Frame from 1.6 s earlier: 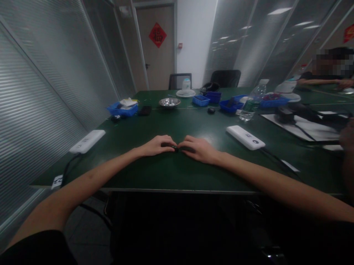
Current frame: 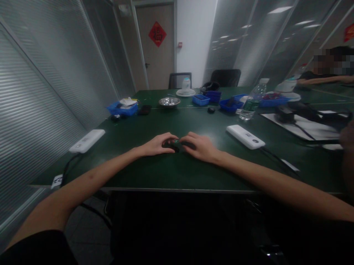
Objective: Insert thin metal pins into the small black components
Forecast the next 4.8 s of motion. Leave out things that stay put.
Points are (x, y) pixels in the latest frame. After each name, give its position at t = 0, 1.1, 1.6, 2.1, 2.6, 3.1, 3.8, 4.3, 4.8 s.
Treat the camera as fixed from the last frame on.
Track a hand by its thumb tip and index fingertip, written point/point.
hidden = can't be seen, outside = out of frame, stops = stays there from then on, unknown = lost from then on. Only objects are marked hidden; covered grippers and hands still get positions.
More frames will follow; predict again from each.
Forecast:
small black component: (175, 149) (175, 149) (175, 149) (176, 148) (175, 145) (156, 124) (127, 123) stops
left hand: (175, 153)/(179, 141) (174, 152)/(179, 133) (174, 152)/(180, 133) (174, 149)/(182, 142) (172, 148)/(178, 146) (156, 127)/(157, 124) (126, 126)/(127, 124) (145, 128)/(147, 120) (173, 147)/(178, 146)
right hand: (185, 147)/(181, 143) (186, 145)/(183, 140) (186, 145)/(182, 138) (188, 143)/(185, 137) stops

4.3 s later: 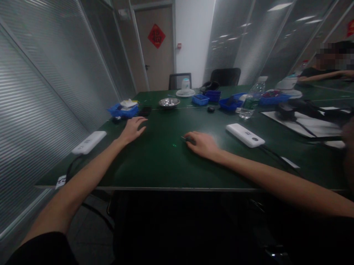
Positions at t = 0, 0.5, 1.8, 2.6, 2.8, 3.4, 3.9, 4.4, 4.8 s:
small black component: (128, 125) (127, 126) (126, 124) (128, 125) (128, 126) (128, 126) (130, 125) (173, 143) (173, 142)
left hand: (145, 129)/(147, 121) (173, 147)/(178, 145) (126, 123)/(126, 123) (125, 124)/(125, 124) (126, 124)/(125, 124) (126, 126)/(126, 125) (128, 127)/(130, 126) (170, 144)/(173, 144) (170, 143)/(173, 140)

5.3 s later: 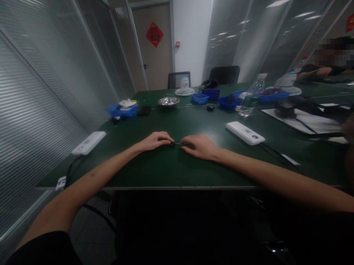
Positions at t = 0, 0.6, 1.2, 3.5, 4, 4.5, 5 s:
small black component: (173, 144) (175, 146) (176, 149) (119, 128) (120, 127) stops
small dark-handled tool with thin metal tip: (185, 145) (185, 145) (188, 138) stops
right hand: (184, 149)/(181, 144) (183, 149)/(180, 143) (187, 141)/(186, 137) stops

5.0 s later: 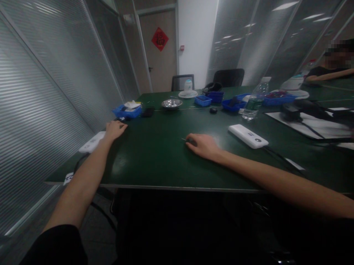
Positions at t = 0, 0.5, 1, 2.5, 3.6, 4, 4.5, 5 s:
small black component: (126, 127) (126, 128) (126, 128) (131, 127) (175, 144) (178, 147) stops
left hand: (127, 126)/(126, 127) (122, 128)/(123, 129) (123, 125)/(122, 123) (133, 125)/(132, 124) (173, 145)/(177, 142) (175, 146)/(180, 144) (177, 148)/(182, 135) (178, 147)/(182, 145)
right hand: (188, 144)/(187, 140) (188, 144)/(187, 141) (188, 144)/(187, 140) (188, 144)/(187, 141) (186, 150)/(183, 145) (185, 150)/(181, 144) (186, 142)/(185, 140) (188, 140)/(188, 140)

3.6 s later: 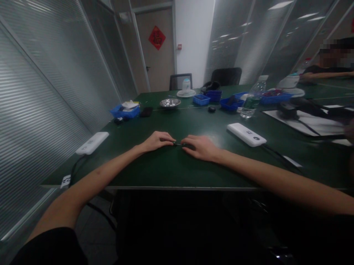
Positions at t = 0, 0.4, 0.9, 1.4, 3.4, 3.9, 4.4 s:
small black component: (174, 144) (177, 146) (176, 145) (178, 144) hidden (148, 128) (175, 143)
left hand: (172, 144)/(176, 142) (174, 146)/(179, 143) (176, 148)/(181, 135) (177, 147)/(181, 144) unknown
right hand: (185, 149)/(182, 144) (184, 149)/(180, 144) (185, 141)/(184, 140) (187, 139)/(187, 140) (186, 142)/(186, 141) (186, 143)/(186, 141) (186, 146)/(184, 142)

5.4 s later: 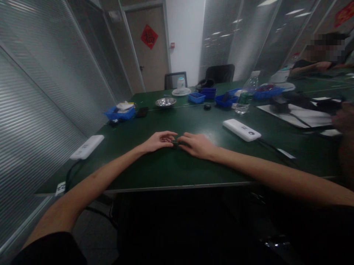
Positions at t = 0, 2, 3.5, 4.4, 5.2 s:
small dark-handled tool with thin metal tip: (183, 144) (186, 138) (185, 142) (183, 143) (188, 135)
right hand: (181, 147)/(178, 142) (184, 140)/(185, 138) (183, 146)/(180, 142) (183, 147)/(178, 142) (187, 135)/(187, 135)

